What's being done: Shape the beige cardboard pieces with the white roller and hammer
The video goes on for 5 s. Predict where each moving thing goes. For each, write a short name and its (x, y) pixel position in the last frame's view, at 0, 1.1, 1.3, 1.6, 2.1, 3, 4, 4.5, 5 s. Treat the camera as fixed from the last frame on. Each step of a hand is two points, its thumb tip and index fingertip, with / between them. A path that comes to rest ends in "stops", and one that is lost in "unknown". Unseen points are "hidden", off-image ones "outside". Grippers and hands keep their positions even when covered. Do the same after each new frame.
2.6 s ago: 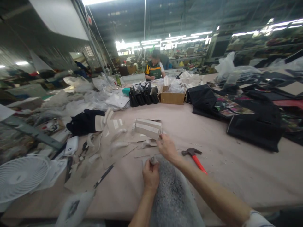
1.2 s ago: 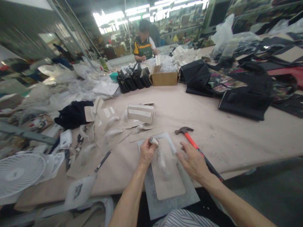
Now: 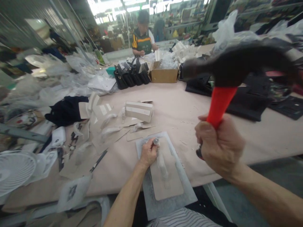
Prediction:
red and black claw hammer: (219, 107) (199, 150) (199, 150) (199, 150) (197, 148) (189, 141) (198, 150) stops
white-wrapped metal roller tool: (156, 143) (132, 134) (145, 138) (154, 141) (154, 141) (157, 145) (140, 144) (142, 144) (145, 145)
beige panel with wrapped handle: (165, 170) (159, 158) (166, 172) (167, 172) (168, 172) (168, 172) (169, 162) (117, 137) (112, 135)
left hand: (158, 146)/(159, 142) (140, 135)/(137, 133) (149, 139)/(147, 137) (158, 143)/(157, 140) (157, 143)/(158, 141) (159, 146)/(161, 144) (143, 143)/(144, 141) (149, 147)/(149, 144) (148, 148)/(148, 143)
right hand: (195, 130)/(192, 131) (167, 156)/(162, 153) (159, 157)/(159, 150) (161, 158)/(160, 149) (193, 147)/(195, 146) (189, 142)/(190, 143) (170, 150)/(166, 149) (123, 148)/(126, 143) (139, 126)/(138, 126)

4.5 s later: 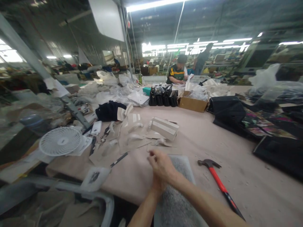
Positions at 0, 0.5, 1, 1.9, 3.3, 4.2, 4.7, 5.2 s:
red and black claw hammer: (222, 187) (222, 187) (222, 187) (222, 187) (256, 141) (221, 183) stops
white-wrapped metal roller tool: (163, 160) (165, 162) (157, 165) (168, 162) (171, 165) (170, 162) (162, 147) (169, 158)
beige panel with wrapped handle: (140, 145) (133, 142) stops
beige panel with wrapped handle: (160, 146) (156, 145) (179, 195) (178, 200) (181, 201) (183, 203) (181, 198) (179, 193)
left hand: (170, 164)/(170, 161) (168, 166)/(168, 161) (160, 166)/(158, 164) (172, 165)/(171, 163) (172, 169)/(175, 165) (174, 167)/(173, 164) (168, 149)/(164, 147) (173, 160)/(172, 158)
right hand: (148, 156)/(150, 152) (163, 142)/(162, 141) (178, 177)/(177, 174) (170, 184)/(171, 177) (224, 156)/(222, 161) (177, 190)/(169, 187) unknown

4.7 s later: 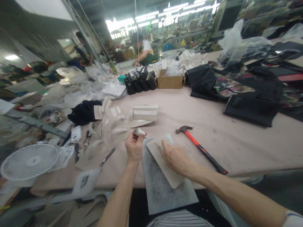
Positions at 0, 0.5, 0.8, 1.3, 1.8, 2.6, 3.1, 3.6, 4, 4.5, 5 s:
red and black claw hammer: (199, 146) (199, 146) (199, 146) (196, 149) (180, 127) (191, 147) stops
white-wrapped metal roller tool: (139, 132) (152, 140) (153, 140) (155, 141) (156, 141) (156, 141) (147, 142) (148, 141) (150, 141) (139, 144) (152, 140)
beige panel with wrapped handle: (166, 169) (164, 166) (165, 167) (165, 167) (165, 167) (165, 167) (168, 152) (124, 136) (120, 135) stops
beige panel with handle and white tape strips: (145, 113) (145, 113) (145, 113) (145, 113) (145, 113) (145, 113) (145, 113) (145, 113) (143, 112) (160, 151) (165, 167)
left hand: (144, 133)/(142, 132) (156, 141)/(155, 139) (157, 141)/(156, 139) (157, 144)/(158, 141) (157, 144)/(159, 141) (158, 144)/(159, 139) (150, 141)/(150, 141) (151, 143)/(153, 143) (152, 143)/(153, 142) (142, 143)/(141, 143) (156, 140)/(154, 138)

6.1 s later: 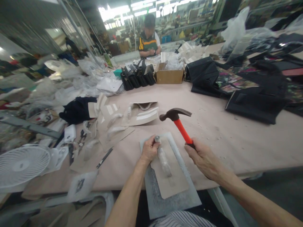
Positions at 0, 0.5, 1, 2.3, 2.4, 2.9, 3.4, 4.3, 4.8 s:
red and black claw hammer: (187, 137) (215, 112) (193, 142) (193, 141) (193, 141) (193, 141) (193, 139) (189, 144) (190, 146)
right hand: (186, 147)/(190, 152) (197, 134)/(198, 136) (192, 145)/(193, 147) (157, 160)/(159, 149) (157, 159)/(161, 149) (178, 146)/(179, 141) (190, 139)/(192, 143) (190, 148)/(195, 152) (190, 152)/(196, 155)

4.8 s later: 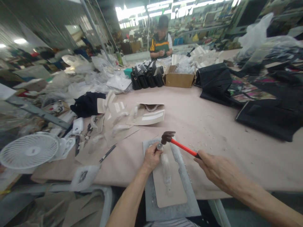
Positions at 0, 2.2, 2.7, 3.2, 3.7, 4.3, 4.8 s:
red and black claw hammer: (194, 154) (199, 153) (199, 153) (199, 153) (199, 150) (203, 141) (194, 154)
white-wrapped metal roller tool: (160, 147) (141, 150) (153, 142) (158, 142) (161, 144) stops
beige panel with handle and white tape strips: (152, 117) (147, 124) (166, 172) (170, 175) stops
left hand: (161, 151)/(163, 147) (145, 149)/(144, 143) (158, 144)/(153, 140) (162, 145)/(161, 140) (164, 147)/(164, 142) (164, 148)/(166, 145) (164, 147)/(166, 144)
right hand: (194, 160)/(199, 164) (149, 145)/(144, 140) (186, 191)/(168, 177) (200, 165)/(192, 155) (196, 153)/(197, 154) (201, 149)/(208, 155) (195, 158)/(200, 164)

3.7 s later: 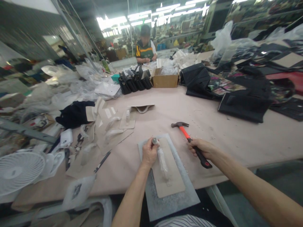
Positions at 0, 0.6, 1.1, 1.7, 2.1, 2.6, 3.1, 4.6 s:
red and black claw hammer: (191, 141) (191, 131) (186, 145) (192, 145) (193, 145) (193, 145) (193, 145) (181, 147)
white-wrapped metal roller tool: (155, 142) (157, 142) (157, 142) (157, 141) (157, 142) (140, 128) (152, 140) (157, 142)
beige panel with handle and white tape strips: (167, 169) (167, 169) (167, 169) (167, 169) (168, 170) (165, 162) (167, 171) (167, 172)
left hand: (158, 144)/(158, 140) (159, 144)/(161, 142) (159, 144)/(160, 141) (159, 145)/(160, 140) (160, 145)/(161, 142) (146, 128)/(142, 125) (157, 140)/(155, 138) (158, 146)/(160, 144)
right hand: (188, 145)/(190, 145) (189, 137)/(196, 142) (187, 148)/(192, 153) (192, 148)/(195, 152) (166, 168)/(160, 167) (163, 151)/(164, 147) (160, 151)/(158, 149) (182, 147)/(186, 151)

